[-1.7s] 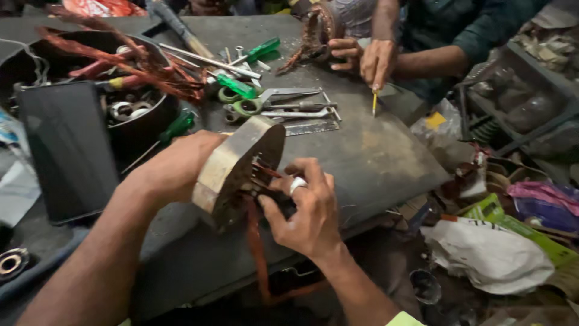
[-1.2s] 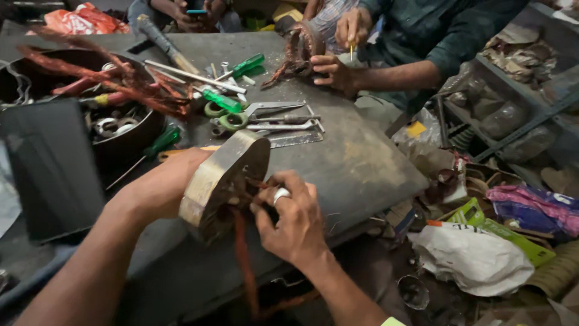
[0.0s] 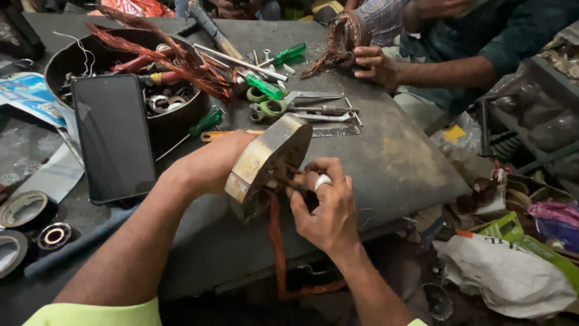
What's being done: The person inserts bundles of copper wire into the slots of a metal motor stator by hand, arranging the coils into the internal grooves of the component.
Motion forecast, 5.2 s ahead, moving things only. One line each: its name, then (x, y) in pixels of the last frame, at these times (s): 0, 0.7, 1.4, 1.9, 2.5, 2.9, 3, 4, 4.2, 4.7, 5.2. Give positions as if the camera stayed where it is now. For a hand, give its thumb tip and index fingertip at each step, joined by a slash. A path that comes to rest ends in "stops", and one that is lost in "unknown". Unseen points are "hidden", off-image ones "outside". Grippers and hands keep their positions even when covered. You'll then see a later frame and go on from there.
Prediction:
left hand: (263, 185)/(277, 159) (263, 189)/(276, 160) (263, 185)/(278, 152) (250, 177)/(257, 153) (257, 175)/(263, 148) (263, 191)/(276, 161) (261, 186)/(277, 147) (261, 187)/(270, 156) (260, 188)/(275, 155) (265, 188)/(272, 162) (254, 180)/(263, 147)

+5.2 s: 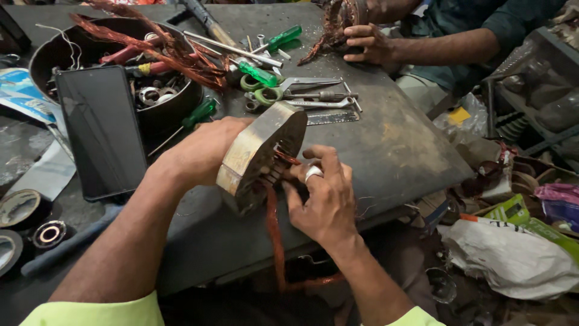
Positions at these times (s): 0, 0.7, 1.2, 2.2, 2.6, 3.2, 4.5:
left hand: (253, 172)/(261, 138) (265, 182)/(279, 148) (266, 178)/(279, 145) (258, 178)/(273, 141) (257, 178)/(273, 142) (257, 175)/(280, 119) (279, 171)/(292, 148)
right hand: (288, 188)/(291, 175) (289, 188)/(296, 171) (288, 189)/(301, 174) (299, 175)/(306, 145) (292, 178)/(307, 140) (294, 178)/(306, 141) (299, 171)/(295, 153)

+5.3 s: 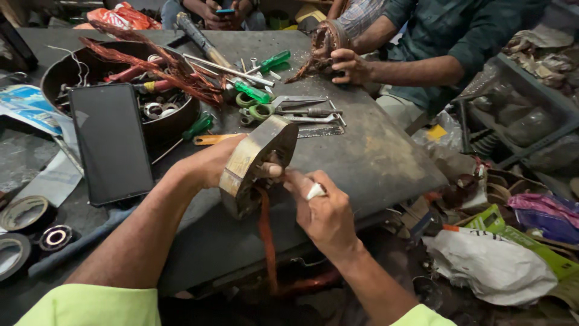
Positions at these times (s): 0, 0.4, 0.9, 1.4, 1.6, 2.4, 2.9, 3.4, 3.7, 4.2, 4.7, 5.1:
copper wire coil: (269, 243) (264, 244) (315, 238) (270, 253) (317, 239) (270, 254) (316, 228) (324, 226) (338, 204) (320, 194) (321, 197) (314, 189)
left hand: (277, 177)/(274, 165) (275, 177)/(273, 170) (278, 179)/(276, 171) (276, 178)/(273, 171) (280, 182)/(278, 181) (267, 181)/(273, 172) (267, 173)/(266, 164) (278, 181)/(268, 167) (273, 190)/(263, 180) (266, 191)/(264, 172) (269, 174)/(263, 161) (266, 169)/(269, 155)
right hand: (294, 184)/(290, 171) (287, 191)/(294, 168) (287, 185)/(288, 182) (300, 185)/(292, 175) (294, 175)/(290, 189) (293, 186)/(295, 180) (360, 242)/(363, 223) (386, 252)/(358, 275) (381, 172)/(384, 171) (293, 239)/(285, 229) (381, 181)/(394, 158) (318, 182)/(313, 157)

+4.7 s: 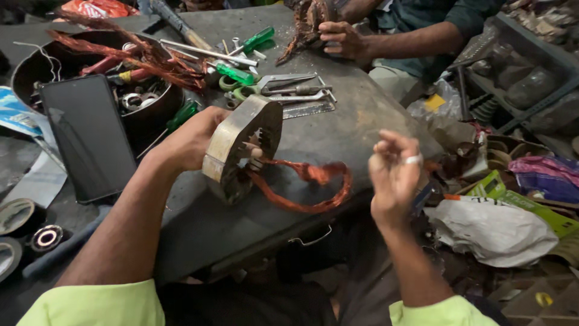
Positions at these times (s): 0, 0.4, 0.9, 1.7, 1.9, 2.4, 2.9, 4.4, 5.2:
metal motor stator: (242, 149) (244, 149) (248, 151) (242, 153) (243, 155) (242, 156) (244, 156) (254, 154) (249, 161)
copper wire coil: (312, 177) (304, 169) (298, 168) (306, 166) (307, 164) (310, 157) (314, 158) (325, 160) (317, 163)
left hand: (257, 157)/(251, 145) (254, 153)/(257, 138) (260, 161)/(254, 142) (241, 159)/(253, 142) (225, 176)/(241, 163) (227, 168)/(223, 156) (232, 164)/(236, 153) (242, 172)/(252, 159) (238, 177)/(239, 171)
right hand: (370, 157)/(383, 132) (309, 163)/(300, 137) (292, 163)/(308, 152) (257, 203)/(263, 177) (257, 193)/(262, 174) (260, 196)/(265, 183) (264, 184)/(265, 179) (272, 189)/(276, 182) (265, 195)/(271, 185)

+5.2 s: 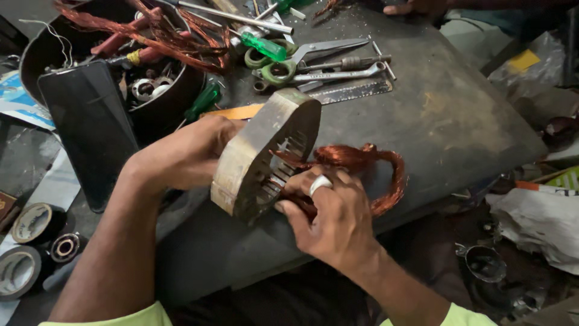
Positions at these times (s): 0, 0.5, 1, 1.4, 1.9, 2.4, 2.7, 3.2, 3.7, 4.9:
copper wire coil: (353, 162) (347, 160) (344, 157) (343, 154) (339, 152) (337, 154) (338, 154) stops
left hand: (253, 176)/(254, 166) (250, 176)/(259, 144) (254, 178)/(260, 155) (252, 180)/(261, 151) (251, 175)/(261, 148) (255, 176)/(270, 148) (251, 178)/(259, 155) (264, 170)/(277, 134) (258, 182)/(265, 151) (253, 184)/(259, 154)
right hand: (284, 201)/(292, 189) (280, 196)/(290, 180) (283, 188)/(287, 186) (286, 186)/(289, 183) (288, 182)/(290, 182) (279, 190)/(283, 186) (279, 185)/(283, 184) (279, 185)/(281, 180) (277, 183)/(282, 178) (281, 182)/(286, 179)

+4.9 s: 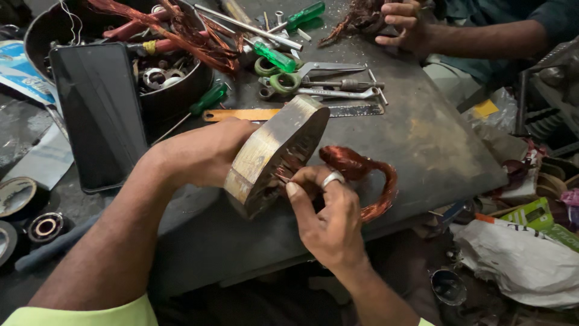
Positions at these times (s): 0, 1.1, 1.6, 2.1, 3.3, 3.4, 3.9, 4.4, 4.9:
left hand: (263, 185)/(270, 157) (274, 180)/(279, 150) (266, 179)/(275, 154) (262, 173)/(273, 152) (249, 167)/(261, 148) (247, 169)/(259, 148) (250, 175)/(260, 152) (258, 179)/(266, 153) (257, 183)/(262, 159)
right hand: (293, 186)/(296, 183) (288, 189)/(293, 187) (293, 189)/(295, 187) (295, 198)/(293, 189) (285, 196)/(289, 193) (285, 196)/(289, 193) (292, 190)/(293, 190) stops

